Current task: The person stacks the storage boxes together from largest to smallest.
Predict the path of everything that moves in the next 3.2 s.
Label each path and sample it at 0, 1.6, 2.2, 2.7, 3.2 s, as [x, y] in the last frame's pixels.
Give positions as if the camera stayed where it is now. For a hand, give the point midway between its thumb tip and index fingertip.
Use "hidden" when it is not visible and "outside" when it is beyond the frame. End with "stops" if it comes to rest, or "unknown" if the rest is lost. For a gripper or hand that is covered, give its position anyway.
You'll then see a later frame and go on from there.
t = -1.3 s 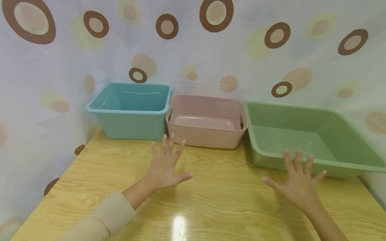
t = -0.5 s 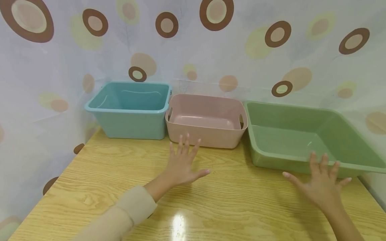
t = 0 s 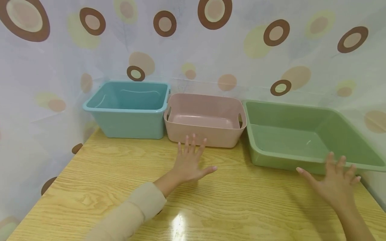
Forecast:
left hand: [214, 151] [230, 143] [235, 141] [244, 142] [250, 141]

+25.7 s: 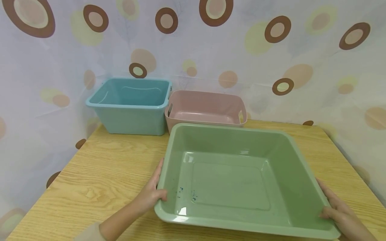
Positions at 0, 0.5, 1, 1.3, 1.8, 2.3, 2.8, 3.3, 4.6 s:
large green plastic storage box: [237, 180] [233, 179] [229, 178] [226, 178] [222, 178] [218, 178] [214, 178] stops
left hand: [171, 173] [166, 173] [162, 172] [159, 172] [155, 172] [151, 172] [148, 171] [147, 171] [146, 142]
right hand: [316, 190] [312, 189] [307, 189] [303, 190] [299, 191] [295, 191] [291, 190] [289, 190] [293, 156]

